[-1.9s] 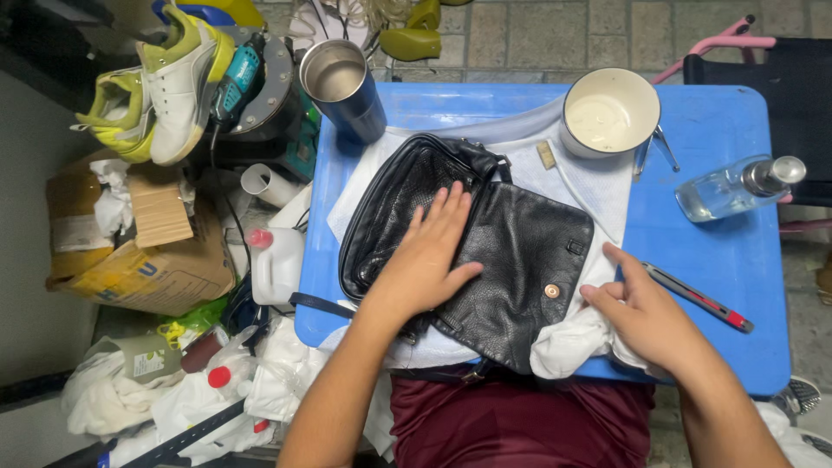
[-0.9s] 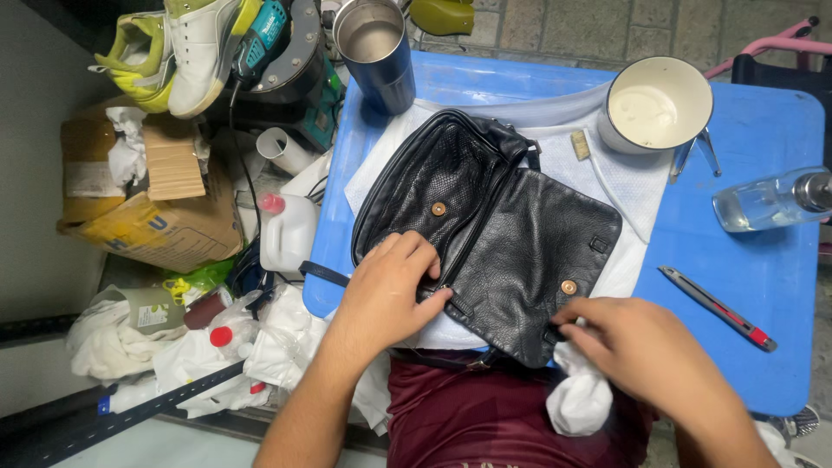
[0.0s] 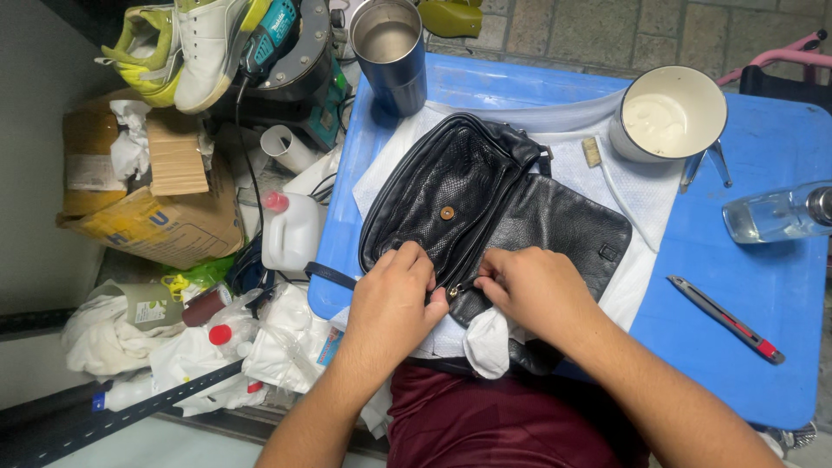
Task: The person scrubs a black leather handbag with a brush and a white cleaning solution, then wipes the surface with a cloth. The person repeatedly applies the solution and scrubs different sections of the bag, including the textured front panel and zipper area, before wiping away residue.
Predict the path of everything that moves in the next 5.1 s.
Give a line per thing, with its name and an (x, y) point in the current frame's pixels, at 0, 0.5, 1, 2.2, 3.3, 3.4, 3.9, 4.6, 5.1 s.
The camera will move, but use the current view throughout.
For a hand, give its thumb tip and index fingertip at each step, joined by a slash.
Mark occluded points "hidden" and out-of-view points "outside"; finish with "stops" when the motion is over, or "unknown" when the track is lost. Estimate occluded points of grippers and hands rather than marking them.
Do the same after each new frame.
small white wiping cloth: (489, 343) (530, 276) (533, 295) (476, 351) (456, 337) (462, 330) (483, 262) (583, 303) (600, 327)
left hand: (443, 294)/(425, 288) (444, 309)/(431, 288) (481, 280)/(459, 231) (446, 220)/(458, 212) (450, 240)/(449, 233) (446, 247)/(441, 240) (445, 294)/(451, 230) (439, 286)/(478, 223) (498, 258)/(522, 205)
right hand: (480, 285)/(489, 277) (542, 211)/(557, 210) (530, 230)/(556, 222) (447, 287)/(456, 276) (446, 272)/(455, 265) (456, 260)/(472, 261) (495, 200)/(507, 194) (584, 242)/(610, 219) (605, 260)/(624, 247)

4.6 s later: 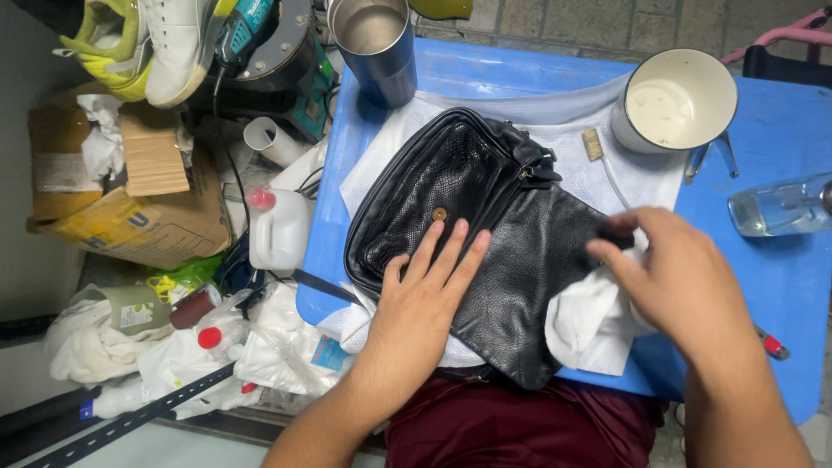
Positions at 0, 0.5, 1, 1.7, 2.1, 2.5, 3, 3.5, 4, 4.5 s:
black leather handbag: (484, 241) (490, 253) (494, 259) (453, 218) (459, 222) (464, 223) (464, 225) (457, 217) (460, 215) (524, 255)
small white wiping cloth: (591, 316) (608, 339) (659, 359) (503, 284) (547, 328) (545, 325) (554, 314) (575, 302) (580, 296) (708, 325)
left hand: (440, 301)/(481, 236) (502, 269)/(528, 215) (501, 244)/(519, 228) (445, 235)/(441, 200) (447, 214)/(436, 196) (449, 219)/(431, 195) (462, 226)/(449, 198) (468, 299)/(462, 243) (404, 237)/(423, 216) (465, 185)/(488, 174)
right hand: (593, 253)/(619, 227) (614, 270)/(632, 254) (637, 263)/(617, 246) (488, 207)/(481, 186) (520, 255)/(501, 224) (524, 257)/(505, 227) (540, 243)/(520, 223) (570, 237)/(566, 205) (543, 216)/(555, 135) (650, 220)/(646, 213)

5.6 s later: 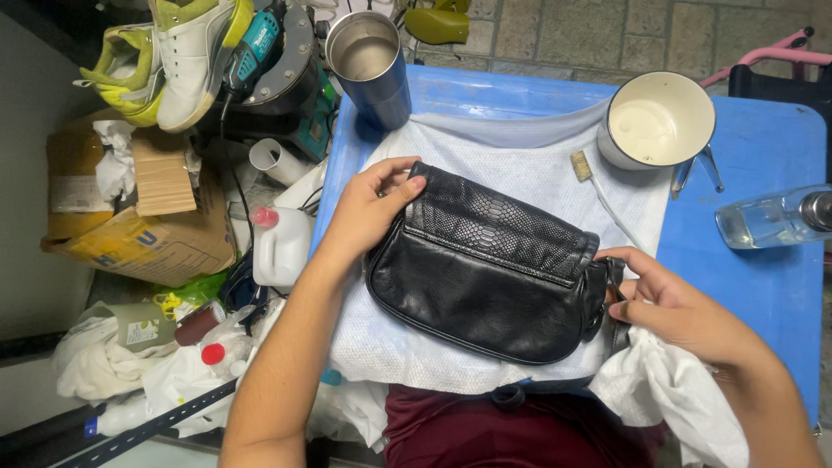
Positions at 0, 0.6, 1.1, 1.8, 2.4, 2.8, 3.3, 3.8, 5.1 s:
black leather handbag: (484, 266) (489, 269) (480, 314) (463, 341) (484, 336) (482, 277) (461, 257) (455, 256) (465, 248)
small white wiping cloth: (670, 394) (641, 388) (663, 427) (570, 375) (603, 402) (603, 345) (588, 324) (575, 424) (350, 211)
white toothbrush: (602, 203) (602, 203) (602, 203) (602, 203) (602, 203) (602, 203) (602, 203) (602, 203) (599, 186)
left hand: (420, 186)/(420, 165) (413, 249)/(383, 214) (438, 192)/(429, 196) (385, 241)/(402, 245) (416, 218)/(399, 242) (424, 193)/(393, 213) (418, 168)/(377, 175) (381, 261)/(316, 241) (350, 179)/(345, 179)
right hand: (616, 311)/(590, 266) (603, 308)/(585, 267) (633, 395)/(595, 367) (482, 309)/(460, 307) (501, 310)/(495, 302) (602, 243)/(618, 238) (569, 257)/(573, 219) (534, 388)/(534, 347) (599, 225)/(616, 211)

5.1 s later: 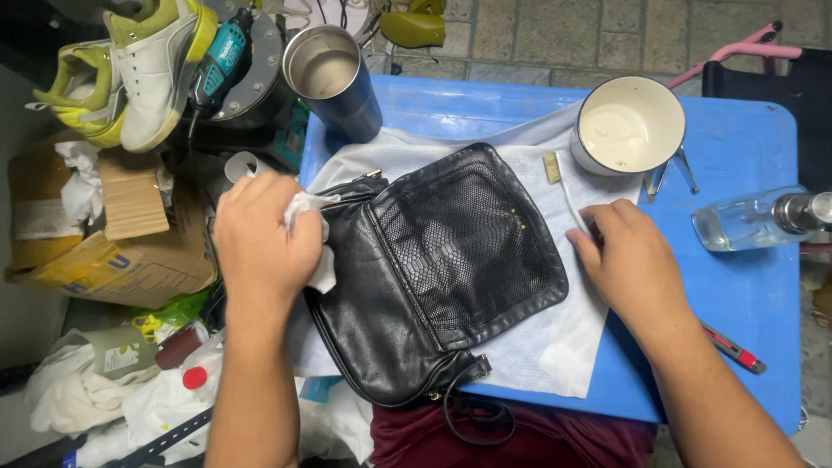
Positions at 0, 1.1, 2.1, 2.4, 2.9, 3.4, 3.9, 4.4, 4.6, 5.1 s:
small white wiping cloth: (312, 241) (307, 212) (306, 211) (306, 207) (307, 215) (302, 213) stops
white toothbrush: (568, 198) (523, 212) (516, 224) (537, 242) (519, 227) (574, 186) (620, 121) (503, 206) (530, 229) (540, 230)
left hand: (308, 208)/(304, 207) (414, 233)/(399, 184) (399, 197)/(399, 187) (399, 195)/(413, 178) (399, 198)/(413, 183) (398, 199)/(409, 181) (394, 189)/(395, 181) stops
right hand: (573, 233)/(589, 218) (557, 237)/(537, 212) (540, 262)/(533, 241) (558, 272)/(552, 257) (558, 254)/(552, 240) (596, 213)/(591, 200) (648, 157)/(649, 145) (533, 228)/(522, 212) (561, 254)/(556, 237) (568, 253)/(568, 240)

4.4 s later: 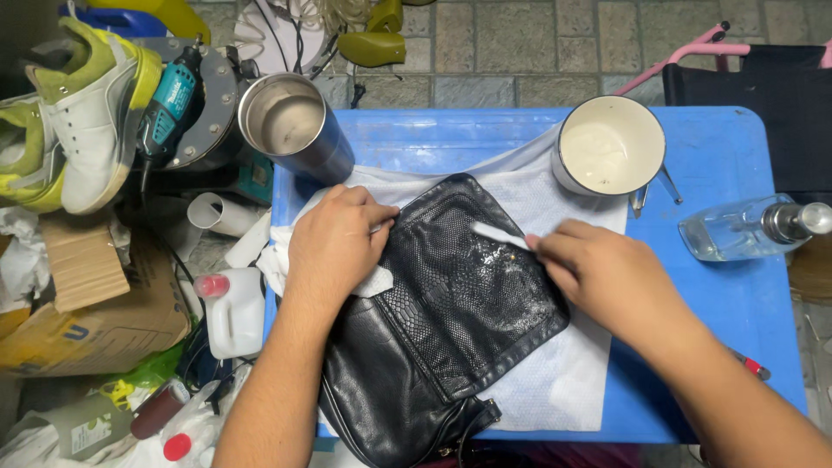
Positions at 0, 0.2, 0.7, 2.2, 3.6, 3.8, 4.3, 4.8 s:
black leather handbag: (439, 319) (438, 319) (438, 319) (437, 309) (415, 312) stops
small white wiping cloth: (293, 263) (291, 264) (291, 263) (295, 258) (320, 287) (317, 274) stops
white toothbrush: (508, 238) (536, 258) (548, 259) (615, 152) (434, 215) (396, 241) (406, 294) (440, 333)
left hand: (391, 224)/(393, 211) (388, 227)/(393, 215) (389, 227)/(394, 214) (379, 226)/(396, 196) (344, 244)/(352, 222) (346, 241)/(348, 217) stops
right hand: (541, 258)/(527, 240) (571, 281)/(562, 263) (578, 280)/(575, 266) (645, 178)/(651, 171) (458, 244)/(454, 230) (429, 271)/(416, 252) (438, 290)/(426, 280) (484, 335)/(485, 324)

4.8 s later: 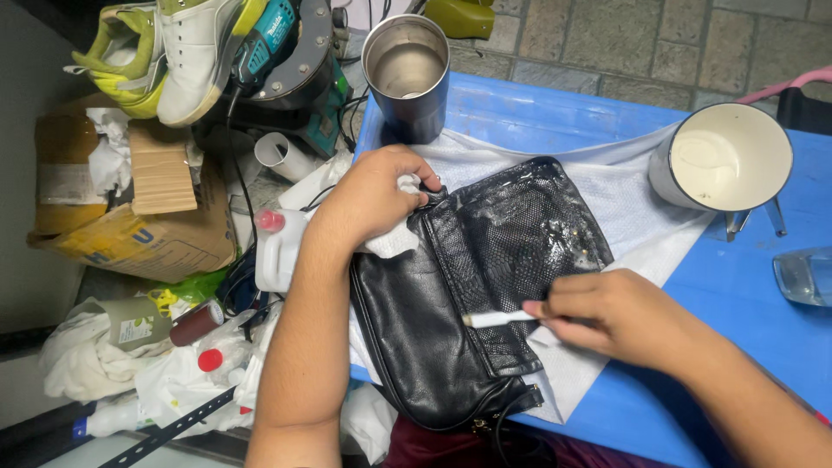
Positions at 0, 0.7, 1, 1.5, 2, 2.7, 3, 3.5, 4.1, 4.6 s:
small white wiping cloth: (395, 231) (448, 357) (469, 363) (540, 424) (556, 423) (537, 437) (372, 374) (369, 255) (383, 238) (382, 237)
white toothbrush: (502, 317) (604, 205) (685, 203) outside (820, 378) outside (786, 160) (735, 159) (452, 220) (458, 270)
clear glass bottle with metal cap: (805, 276) (805, 276) (805, 276) (811, 262) (694, 339) (738, 301) stops
large white towel: (528, 263) (492, 277) (487, 269) (505, 287) (517, 276) (535, 282) stops
left hand: (423, 204)/(431, 185) (569, 375)/(534, 342) (559, 377)/(564, 351) (645, 458)/(654, 427) (662, 465)/(669, 441) outside (519, 363)/(494, 354) (457, 201)/(451, 185) (412, 203)/(426, 186) (421, 202)/(424, 186)
right hand: (549, 327)/(551, 318) (627, 246)/(614, 218) (666, 250)/(686, 243) (790, 273)/outside (707, 379)/(792, 375) outside (829, 199)/outside (778, 192)/(770, 184) (492, 254)/(482, 236) (500, 298)/(498, 291)

